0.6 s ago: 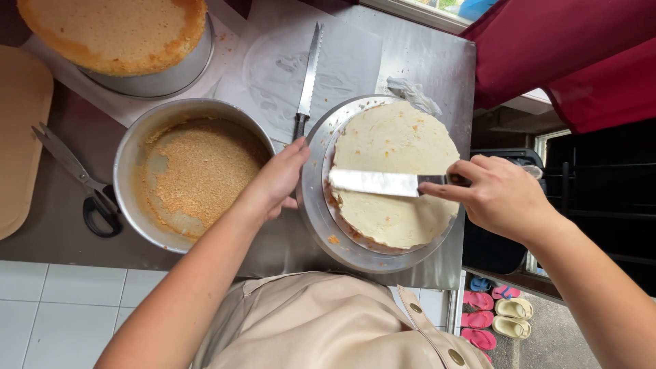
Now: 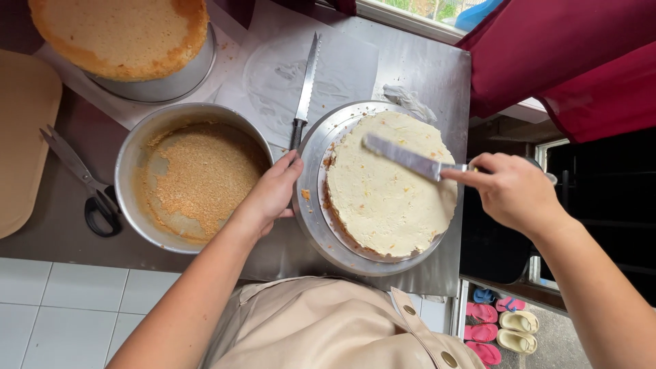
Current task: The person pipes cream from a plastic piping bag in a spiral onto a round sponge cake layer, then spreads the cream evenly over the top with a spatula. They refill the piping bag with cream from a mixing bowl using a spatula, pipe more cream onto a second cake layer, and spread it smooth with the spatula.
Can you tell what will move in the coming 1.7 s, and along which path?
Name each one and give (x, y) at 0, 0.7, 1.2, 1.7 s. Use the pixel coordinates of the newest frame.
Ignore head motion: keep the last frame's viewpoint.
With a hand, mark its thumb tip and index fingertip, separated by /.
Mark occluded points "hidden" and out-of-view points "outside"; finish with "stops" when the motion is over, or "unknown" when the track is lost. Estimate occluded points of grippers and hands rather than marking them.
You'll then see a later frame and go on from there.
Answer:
metal icing spatula: (422, 165) (415, 158) (481, 174) (91, 160)
metal turntable with cream-topped cake: (383, 187) (371, 185) (368, 192) (304, 173)
left hand: (299, 158)/(295, 151) (281, 179)/(277, 172) (283, 164)/(280, 153) (137, 228)/(157, 203)
right hand: (484, 180)/(444, 173) (468, 183)/(436, 172) (518, 216)/(492, 206) (136, 202)/(134, 194)

